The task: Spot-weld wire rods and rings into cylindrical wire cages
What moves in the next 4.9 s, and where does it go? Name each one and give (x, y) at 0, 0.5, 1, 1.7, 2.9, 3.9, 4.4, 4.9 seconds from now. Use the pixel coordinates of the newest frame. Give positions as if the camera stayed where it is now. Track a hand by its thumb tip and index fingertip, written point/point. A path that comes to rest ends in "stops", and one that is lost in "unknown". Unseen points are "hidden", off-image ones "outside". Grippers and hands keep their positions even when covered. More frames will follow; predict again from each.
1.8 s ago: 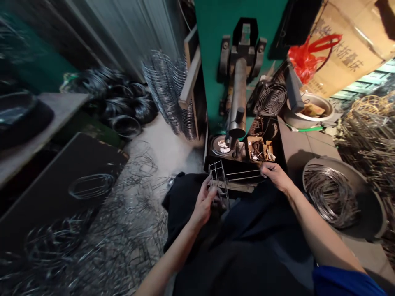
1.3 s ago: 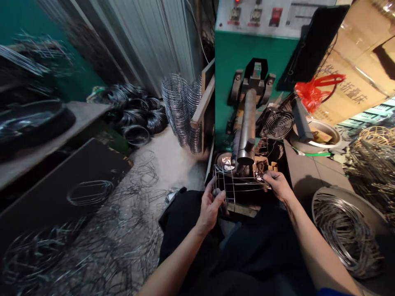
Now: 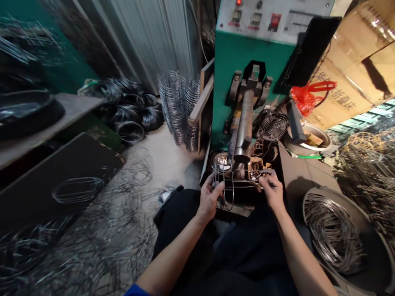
cylindrical wire cage with arched handle: (231, 183) (230, 175) (231, 174) (248, 247) (230, 254) (235, 236) stops
left hand: (224, 183)/(217, 170) (224, 175)/(216, 164) (225, 172)/(219, 162) unknown
right hand: (260, 179)/(262, 187) (255, 171)/(260, 179) (256, 169)/(261, 178) (267, 201)/(263, 202) (247, 210)/(242, 199) (246, 182)/(243, 178) (246, 179)/(243, 177) (246, 179)/(242, 175)

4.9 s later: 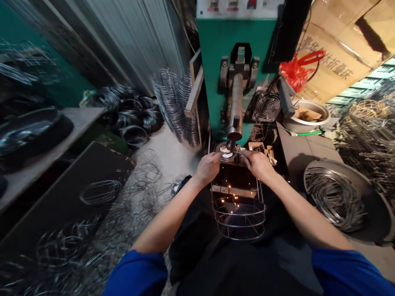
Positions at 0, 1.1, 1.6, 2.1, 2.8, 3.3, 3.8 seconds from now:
cylindrical wire cage with arched handle: (239, 203) (241, 194) (233, 193) (228, 181) (219, 168) (213, 162) (212, 161)
left hand: (218, 157)/(222, 159) (225, 203)/(227, 195) (231, 209)/(217, 196) (232, 196)/(218, 187) (222, 185)/(209, 179) (217, 180)/(204, 175) (216, 176)/(203, 172)
right hand: (244, 156)/(240, 154) (279, 173)/(273, 165) (339, 266)/(341, 275) (349, 236)/(347, 238) (243, 168)/(236, 165) (235, 159)/(229, 158) (235, 156)/(234, 157)

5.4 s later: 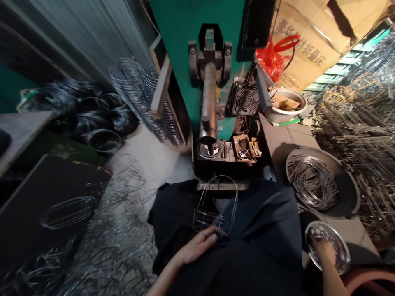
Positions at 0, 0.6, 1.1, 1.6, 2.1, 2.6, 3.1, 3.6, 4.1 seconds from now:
cylindrical wire cage with arched handle: (216, 209) (215, 208) (205, 196) (201, 181) (200, 178) (200, 176) (193, 167) stops
left hand: (216, 232)/(224, 234) (223, 242)/(215, 226) (195, 202)/(197, 194) (194, 184)/(193, 176) (192, 182)/(191, 175) (192, 178)/(192, 172) (184, 170)/(186, 165) (181, 167)/(183, 163) (181, 161)/(184, 160)
right hand: (312, 236)/(315, 240) (319, 241)/(323, 248) (318, 243)/(321, 244) (322, 231)/(329, 235) (226, 177)/(222, 178) (224, 176)/(219, 175) (217, 166)/(212, 166) (214, 162)/(210, 163) (215, 156)/(219, 156)

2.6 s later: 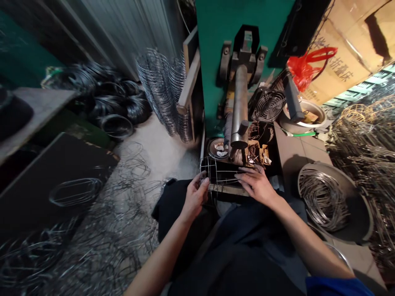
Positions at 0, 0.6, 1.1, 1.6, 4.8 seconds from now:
cylindrical wire cage with arched handle: (217, 178) (212, 167) (210, 167) (211, 166) (216, 195)
left hand: (211, 180)/(207, 173) (204, 170)/(202, 165) (202, 167)/(200, 163) (202, 161)/(202, 159) (203, 199)/(209, 192)
right hand: (240, 181)/(235, 179) (237, 170)/(231, 170) (234, 166)/(229, 167) (236, 160)/(240, 161) (337, 251)/(331, 247)

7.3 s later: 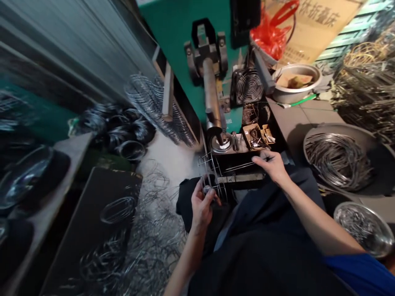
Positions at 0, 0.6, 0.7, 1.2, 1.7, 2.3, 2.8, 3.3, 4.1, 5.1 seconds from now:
cylindrical wire cage with arched handle: (219, 175) (216, 158) (215, 155) (218, 153) (218, 149) (220, 148) (219, 149) (218, 147) (223, 157) (221, 155)
curved wire rod: (241, 166) (231, 156) (229, 154) (230, 150) (231, 146) (234, 144) (232, 144) hidden hidden hidden
curved wire rod: hidden hidden hidden hidden hidden hidden hidden hidden (308, 124) (238, 146)
left hand: (214, 189)/(205, 173) (213, 171)/(203, 159) (214, 169)/(203, 157) (215, 163)/(205, 152) (215, 157)/(206, 147) (216, 155)/(208, 145) (217, 155)/(210, 147) (221, 154)/(213, 148) (220, 170)/(209, 160) (219, 169)/(209, 160)
right hand: (252, 157)/(270, 164) (240, 148)/(256, 153) (239, 146)/(256, 151) (238, 141)/(254, 146) (239, 137)/(255, 141) (240, 136)/(256, 140) (243, 135)/(253, 141) (324, 164)/(326, 163) (312, 125)/(310, 132) (254, 139)/(265, 147)

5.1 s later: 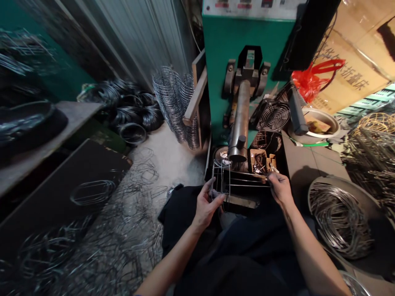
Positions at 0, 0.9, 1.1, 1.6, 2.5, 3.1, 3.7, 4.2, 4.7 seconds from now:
cylindrical wire cage with arched handle: (228, 178) (228, 178) (229, 177) (229, 177) (226, 182) (221, 221) (229, 185) (230, 178) (231, 177)
left hand: (224, 195)/(215, 178) (224, 193)/(214, 175) (224, 191)/(215, 174) (225, 190)/(216, 174) (213, 199)/(207, 180) (215, 243)/(214, 222) (224, 199)/(215, 178) (227, 191)/(217, 172) (228, 188)/(218, 170)
right hand: (269, 174)/(276, 185) (265, 173)/(269, 181) (265, 172)/(269, 180) (265, 171)/(268, 178) (266, 189)/(262, 191) (255, 220)/(255, 215) (256, 177)/(269, 184) (253, 168)/(265, 175) (255, 165)/(266, 172)

